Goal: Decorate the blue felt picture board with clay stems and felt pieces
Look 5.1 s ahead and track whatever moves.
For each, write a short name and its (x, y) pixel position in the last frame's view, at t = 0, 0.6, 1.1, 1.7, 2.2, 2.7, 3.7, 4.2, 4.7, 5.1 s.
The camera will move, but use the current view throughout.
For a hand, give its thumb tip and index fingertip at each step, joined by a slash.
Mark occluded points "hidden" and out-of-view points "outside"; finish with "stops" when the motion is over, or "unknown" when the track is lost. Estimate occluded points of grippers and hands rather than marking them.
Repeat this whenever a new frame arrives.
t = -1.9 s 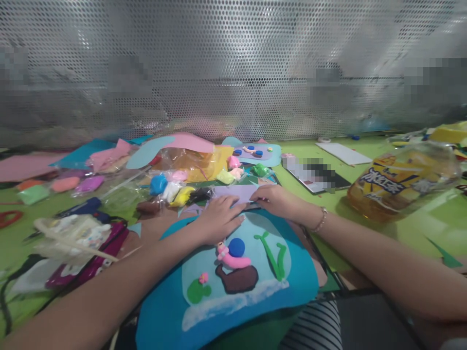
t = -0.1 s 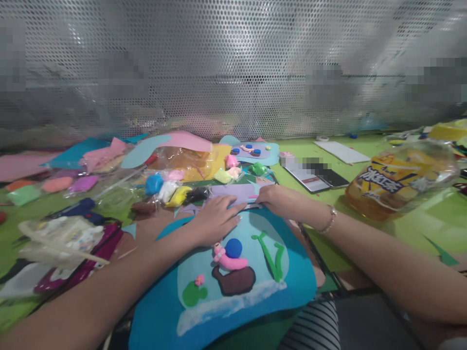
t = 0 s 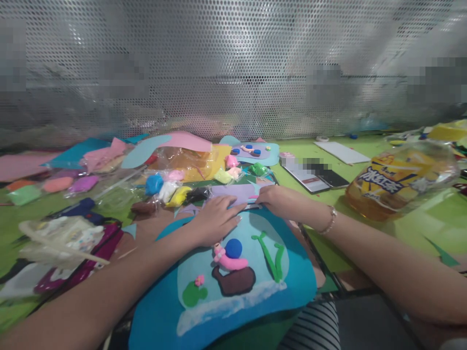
right hand: (265, 203)/(261, 210) (271, 205)/(264, 212) (273, 203)/(270, 211) (273, 205)/(272, 212) (273, 204)/(272, 210) (273, 210)/(272, 215) (301, 173)/(298, 170) (276, 191)/(275, 197) (262, 201)/(262, 206) (261, 202)/(262, 206)

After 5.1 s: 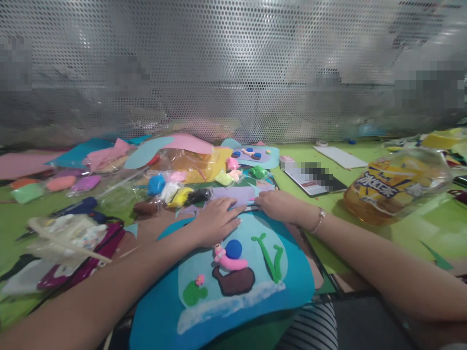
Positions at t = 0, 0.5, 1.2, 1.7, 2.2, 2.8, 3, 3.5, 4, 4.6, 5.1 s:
black clay in clear wrapper: (199, 195) (199, 195) (199, 195) (207, 194) (215, 192) (232, 204) (233, 205) (235, 210) (237, 208) (235, 209) (237, 203)
left hand: (240, 220)/(246, 209) (240, 221)/(247, 209) (240, 219)/(247, 207) (215, 195)/(213, 184) (221, 198)/(219, 187) (227, 209)/(236, 190) (229, 210)/(238, 192) (242, 217)/(242, 201) (240, 216)/(242, 203) (241, 215)/(243, 201) (238, 211)/(241, 196)
right hand: (262, 205)/(262, 208) (262, 205)/(262, 208) (263, 205)/(263, 209) (264, 204)/(264, 209) (262, 202)/(263, 205) (252, 206)/(241, 201) (251, 208)/(243, 204) (246, 213)/(243, 210) (253, 205)/(250, 206) (244, 208)/(240, 211) (252, 193)/(254, 195)

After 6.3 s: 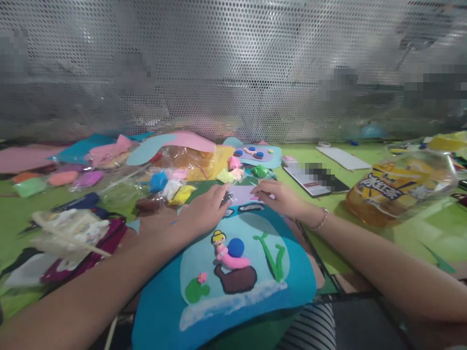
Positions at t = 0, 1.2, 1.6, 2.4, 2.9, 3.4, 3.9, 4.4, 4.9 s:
black clay in clear wrapper: (225, 198) (201, 199) stops
left hand: (228, 203)/(228, 185) (235, 214)/(246, 209) stops
right hand: (260, 194)/(251, 196) (267, 214)/(263, 215) (268, 216)/(264, 217) (271, 216)/(267, 217) (274, 214)/(273, 217) (269, 216)/(263, 217) (275, 218)/(271, 223) stops

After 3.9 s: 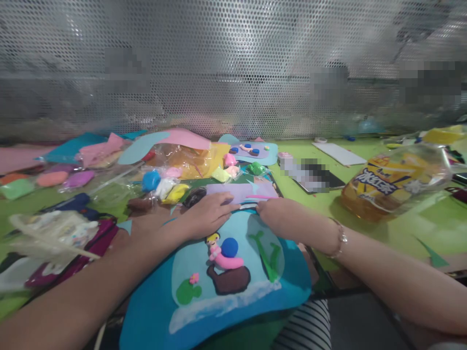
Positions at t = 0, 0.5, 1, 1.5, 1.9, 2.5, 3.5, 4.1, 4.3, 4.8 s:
right hand: (270, 216)/(266, 221) (269, 217)/(265, 221) (272, 217)/(267, 223) (275, 218)/(273, 224) (273, 219)/(268, 225) (276, 217)/(272, 223) (277, 219)/(276, 228) (279, 219)/(278, 229) (275, 219)/(273, 226) (280, 222)/(280, 232)

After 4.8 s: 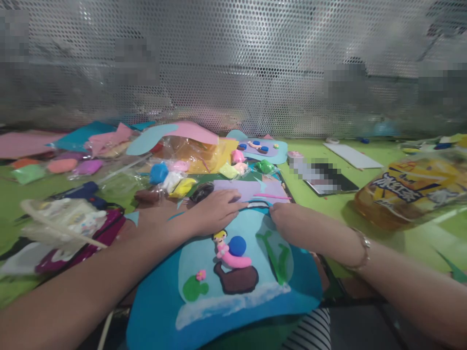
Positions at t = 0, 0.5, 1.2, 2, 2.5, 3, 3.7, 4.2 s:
right hand: (289, 223)/(288, 233) (283, 218)/(282, 224) (280, 221)/(280, 228) (285, 219)/(284, 227) (282, 221)/(281, 229) (281, 225)/(282, 234) (278, 219)/(277, 227) (274, 221)/(272, 226)

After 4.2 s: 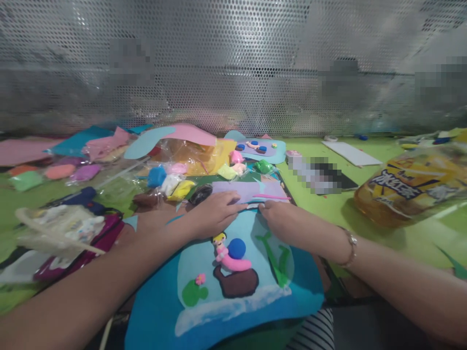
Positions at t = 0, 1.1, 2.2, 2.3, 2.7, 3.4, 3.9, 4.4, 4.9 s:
blue felt picture board: (228, 273) (227, 272) (216, 257) (214, 248) (212, 244) stops
black clay in clear wrapper: (200, 194) (200, 194) (200, 194) (199, 180) (205, 179) (206, 181) (205, 178) (205, 179) (214, 183)
left hand: (236, 215)/(249, 209) (232, 212)/(242, 200) (205, 210)/(204, 201) (205, 206)/(204, 196) (208, 199)/(208, 198) (209, 195)/(210, 182) (211, 192)/(211, 180) (211, 193)/(210, 182) (210, 189)/(208, 179)
right hand: (273, 221)/(271, 227) (264, 217)/(253, 215) (262, 218)/(248, 216) (257, 214)/(245, 214) (248, 214)/(245, 215) (249, 218)/(246, 215) (247, 216)/(239, 214) (247, 216)/(241, 216) (246, 221)/(251, 221)

